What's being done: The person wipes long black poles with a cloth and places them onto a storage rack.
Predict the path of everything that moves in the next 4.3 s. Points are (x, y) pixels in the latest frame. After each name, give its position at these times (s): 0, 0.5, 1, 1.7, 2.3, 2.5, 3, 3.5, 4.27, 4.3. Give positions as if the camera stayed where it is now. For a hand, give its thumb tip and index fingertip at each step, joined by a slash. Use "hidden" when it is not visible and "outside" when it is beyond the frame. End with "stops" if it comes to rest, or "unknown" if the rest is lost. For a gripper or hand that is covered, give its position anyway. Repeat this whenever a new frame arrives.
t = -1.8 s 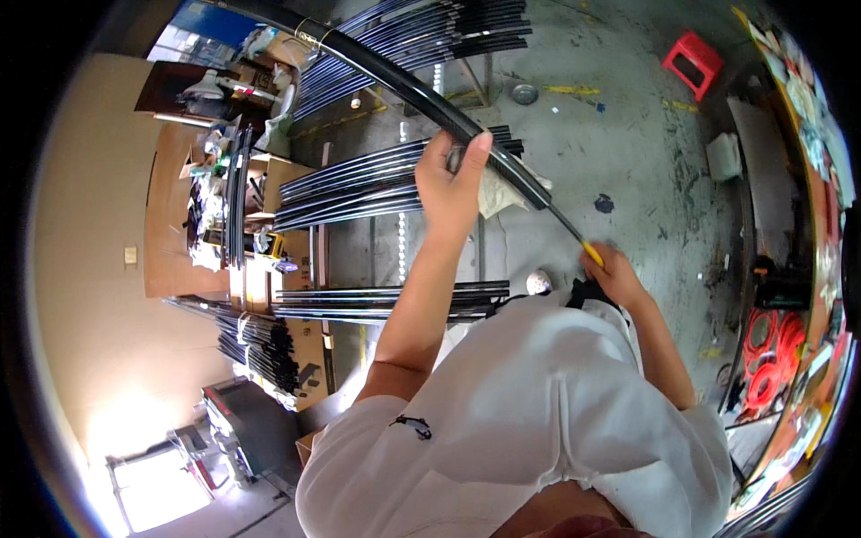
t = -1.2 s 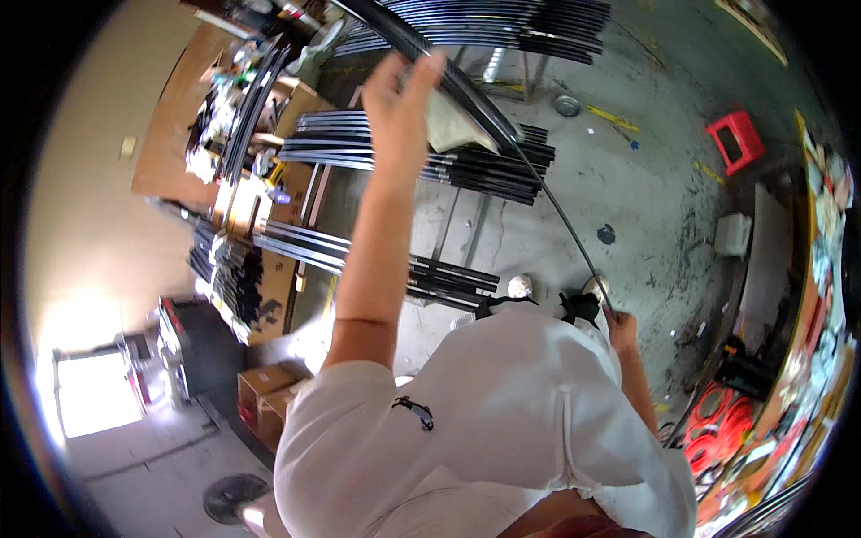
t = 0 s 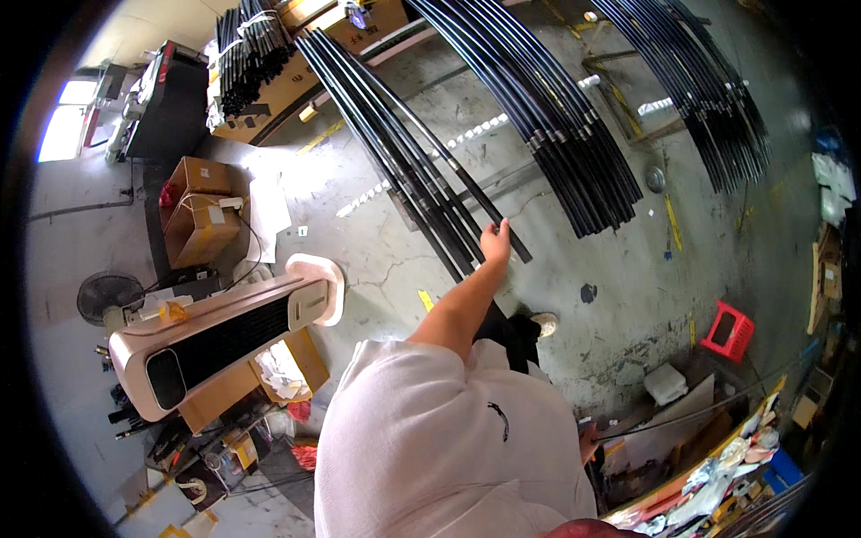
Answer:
long black pole: (425, 133) (450, 132) stops
thin rod with yellow and blue tape: (679, 424) (647, 339) (617, 287) (602, 249) (638, 251) (619, 243) (608, 242) (625, 276) (575, 412) (574, 412)
stained white cloth: hidden (506, 217) (636, 178) (699, 158) (684, 170) (706, 140) (788, 272) (781, 249) (631, 334) (630, 338)
left hand: (505, 219)/(499, 226) (504, 225)/(510, 209) (670, 150)/(668, 137) (772, 146)/(762, 127) (770, 127)/(778, 115) (767, 139)/(777, 131) (824, 268)/(838, 260) unknown
right hand: (594, 423)/(586, 436) (568, 405)/(561, 423) (560, 377)/(550, 391) (560, 368)/(551, 378) (579, 372)/(564, 384) (566, 369)/(558, 377) (563, 364)/(558, 365) (569, 377)/(562, 381) (625, 351)/(641, 334) (624, 354)/(640, 337)

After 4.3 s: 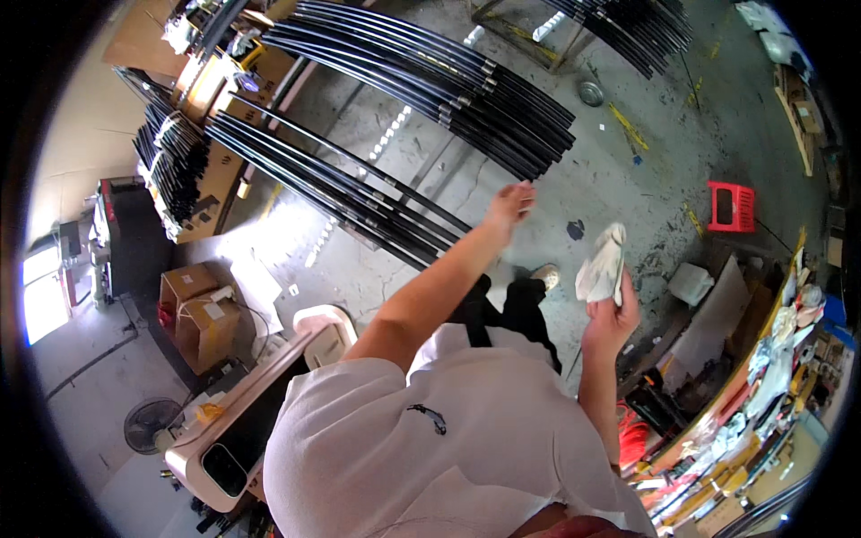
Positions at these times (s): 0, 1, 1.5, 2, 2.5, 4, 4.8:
long black pole: (387, 93) (391, 119) outside outside hidden hidden outside
thin rod with yellow and blue tape: (574, 363) (594, 352) hidden hidden hidden (589, 329) (578, 282)
stained white cloth: (603, 266) (610, 300) (583, 260) (599, 277) (610, 297) hidden hidden
left hand: (524, 185)/(529, 185) (500, 192)/(491, 185) (630, 112)/(587, 46) (677, 105)/(666, 54) (704, 209)/(668, 100) (644, 201)/(640, 187) (563, 106)/(544, 58)
right hand: (603, 285)/(614, 261) (609, 311)/(615, 292) (585, 285)/(598, 258) (603, 303)/(614, 278) (609, 303)/(632, 279) (595, 341)/(594, 315) (596, 332)/(585, 337)

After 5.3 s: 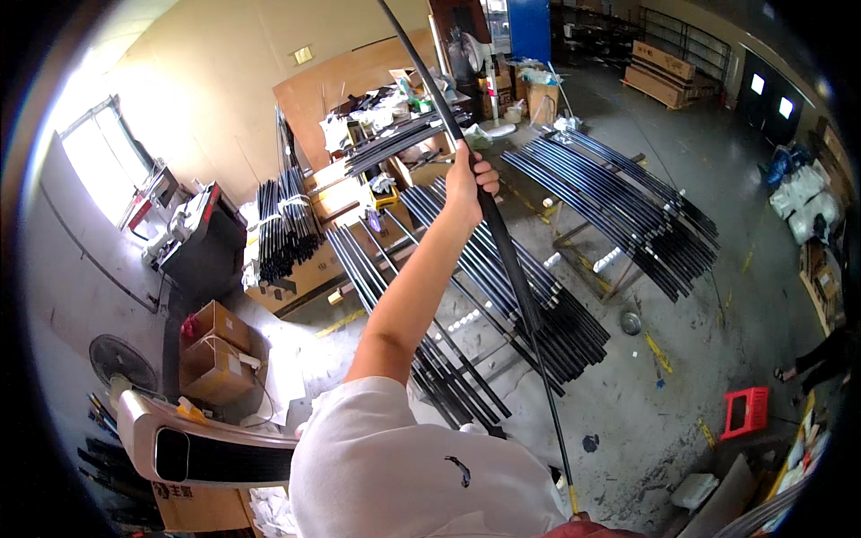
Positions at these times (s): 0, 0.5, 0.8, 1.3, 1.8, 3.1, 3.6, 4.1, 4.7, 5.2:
long black pole: (453, 132) (530, 186) (516, 171) (508, 178) (546, 228) (594, 261) (540, 238) (488, 257) (723, 357) (637, 289)
thin rod with yellow and blue tape: (554, 417) (578, 451) (563, 445) (573, 456) hidden outside outside outside hidden hidden
stained white cloth: hidden hidden hidden hidden hidden outside outside outside (530, 181) (616, 410)
left hand: (458, 141)/(476, 158) (534, 205)/(552, 226) (517, 186)/(539, 204) (515, 199)/(538, 219) (555, 292)/(572, 314) (597, 173)/(606, 180) outside outside outside (603, 427)/(622, 392)
right hand: (578, 512)/(576, 519) (579, 477)/(585, 461) (563, 499)/(578, 482) (580, 496)/(595, 475) (566, 466)/(585, 443) (557, 521)/(556, 525) (551, 526)/(552, 527) (555, 537)/(559, 537) outside (582, 449)/(590, 454)

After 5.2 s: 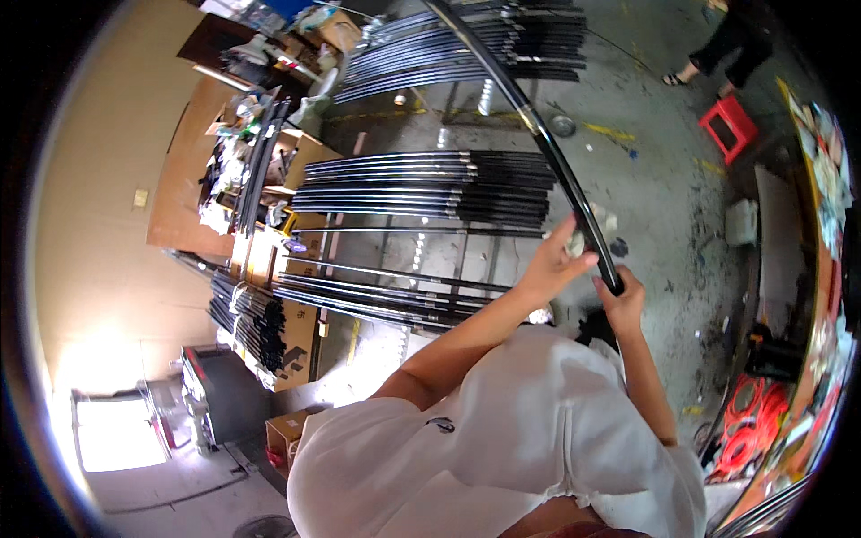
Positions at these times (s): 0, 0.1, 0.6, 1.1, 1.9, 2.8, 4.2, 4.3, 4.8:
long black pole: (518, 101) (520, 96) (544, 134) (443, 99) (202, 142) (377, 294) hidden hidden hidden
thin rod with yellow and blue tape: hidden hidden hidden (610, 288) (634, 290) (723, 184) (649, 229) (648, 239) (655, 224)
stained white cloth: (592, 229) (597, 214) (599, 209) (506, 143) (229, 155) (456, 324) (595, 297) (600, 298) (589, 285)
left hand: (592, 255)/(582, 207) (595, 243)/(589, 211) (609, 227)/(603, 188) (514, 149)/(502, 127) (220, 132)/(221, 127) (473, 294)/(465, 301) (583, 316)/(566, 319) (587, 327)/(572, 323) (586, 293)/(587, 271)
right hand: (598, 281)/(610, 279) (595, 279)/(609, 269) (614, 306)/(629, 295) (625, 342)/(638, 316) (649, 361)/(654, 374) (667, 324)/(675, 342) (614, 281)/(609, 259) (614, 285)/(608, 264) (620, 265)/(624, 261)

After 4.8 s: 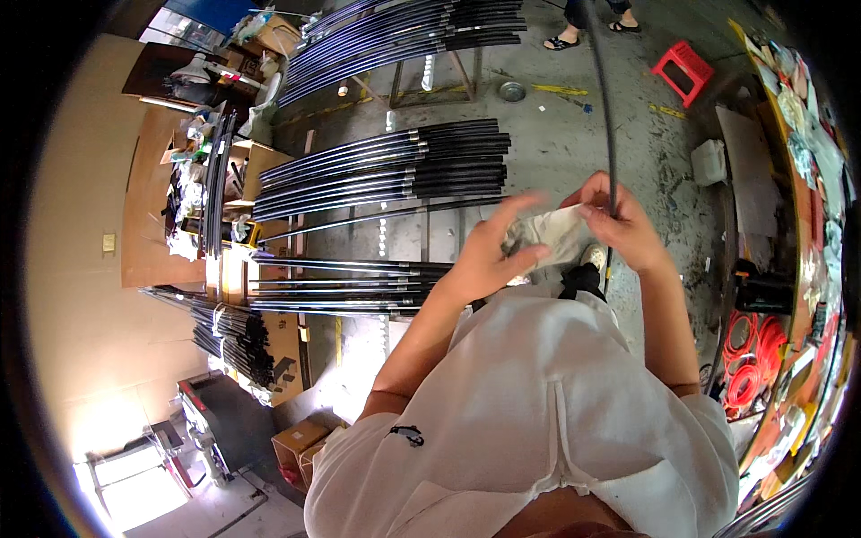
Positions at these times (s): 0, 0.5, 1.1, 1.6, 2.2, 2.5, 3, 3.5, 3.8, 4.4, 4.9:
thin rod with yellow and blue tape: (612, 161) (648, 165) (487, 171) (531, 167) (542, 186) (531, 185) (579, 231) (582, 272) (632, 286) (723, 316) (748, 303)
stained white cloth: (552, 235) (551, 236) (394, 135) (325, 68) (375, 43) (409, 82) (516, 151) (543, 204) (536, 206) (624, 162) (689, 117)
left hand: (548, 243)/(546, 220) (514, 212)/(500, 207) (358, 79)/(373, 89) (276, 13)/(304, 15) (454, 86)/(449, 64) (269, 19)/outside (519, 112)/(511, 101) (511, 243)/(477, 158) (378, 469)/(648, 194) (733, 215)/(757, 92) (700, 76)/(683, 64)
right hand: (581, 210)/(586, 205) (596, 205)/(605, 201) (599, 284)/(609, 287) (614, 301)/(622, 310) (605, 293)/(610, 298) (605, 302)/(611, 306) (594, 256)/(606, 217) (570, 227)/(562, 205) (564, 227)/(554, 205) (640, 201)/(642, 174) (690, 162)/(697, 133)

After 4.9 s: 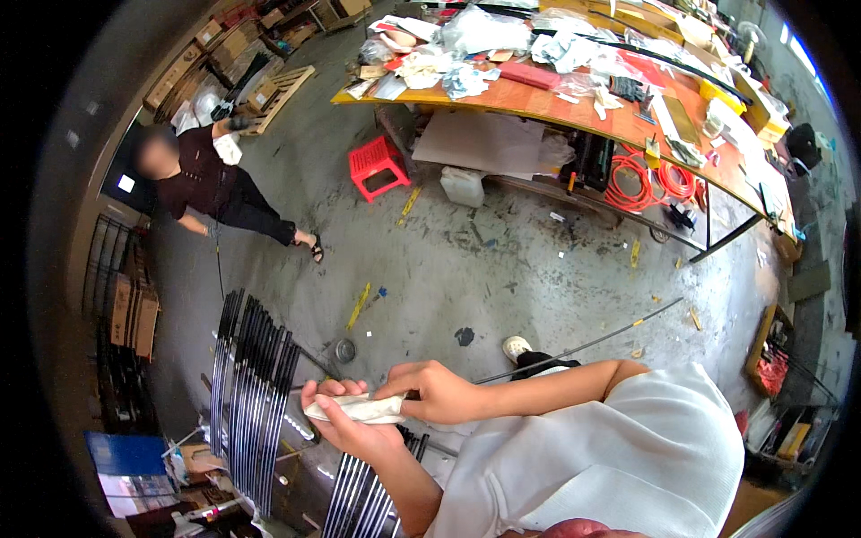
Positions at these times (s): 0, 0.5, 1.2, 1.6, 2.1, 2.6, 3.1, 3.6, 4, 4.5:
thin rod with yellow and blue tape: (558, 356) (592, 290) (555, 325) (480, 375) (489, 377) (477, 379) (540, 356) (591, 261) (638, 181) (595, 123)
stained white cloth: (358, 409) (365, 339) (331, 352) (301, 403) (318, 400) (312, 393) (338, 333) (439, 228) (521, 132) (486, 96)
left hand: (320, 397)/(314, 380) (357, 322)/(369, 322) (311, 331)/(324, 336) (285, 391)/(293, 381) (304, 387)/(311, 379) (300, 381)/(308, 378) (326, 317)/(335, 318) (429, 212)/(437, 208) (513, 123)/(520, 124) (480, 91)/(485, 90)
right hand: (400, 407)/(375, 394) (448, 315)/(422, 290) (610, 401)/(570, 431) (471, 362)/(468, 348) (548, 345)/(557, 347) (545, 344)/(547, 343) (565, 351)/(563, 350) (606, 301)/(602, 297) (634, 226)/(630, 218) (591, 131)/(589, 116)

